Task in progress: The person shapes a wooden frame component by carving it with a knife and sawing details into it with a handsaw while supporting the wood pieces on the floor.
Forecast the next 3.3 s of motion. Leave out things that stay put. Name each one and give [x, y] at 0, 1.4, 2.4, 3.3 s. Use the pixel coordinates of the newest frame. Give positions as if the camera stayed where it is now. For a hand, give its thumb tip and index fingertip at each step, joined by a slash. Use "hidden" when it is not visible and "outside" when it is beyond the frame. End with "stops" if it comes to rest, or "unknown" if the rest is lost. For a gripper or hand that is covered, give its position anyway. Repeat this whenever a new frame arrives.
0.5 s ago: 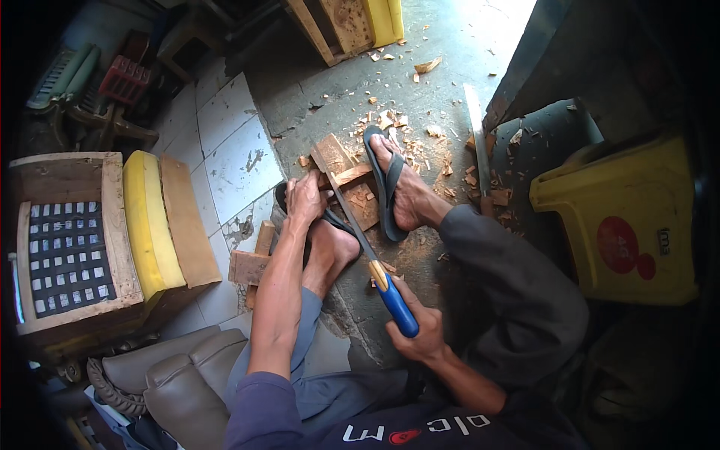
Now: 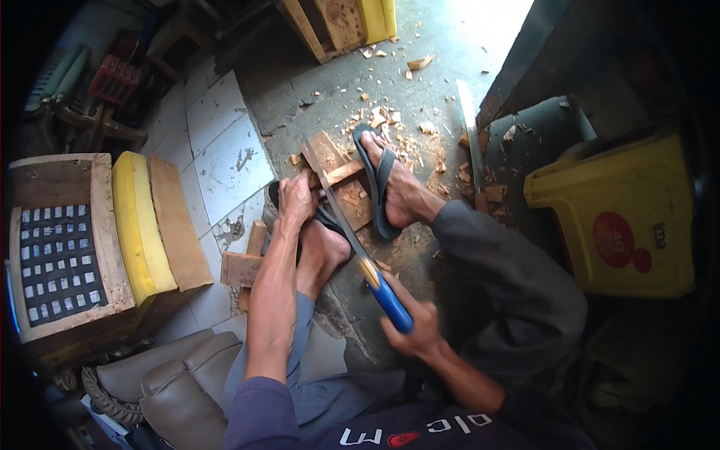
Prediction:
handsaw with blue and yellow handle: [359, 245] [344, 207] [349, 220] [333, 180]
right hand: [386, 301]/[387, 255] [367, 267]/[373, 224] [366, 264]/[366, 221] [347, 230]/[355, 187]

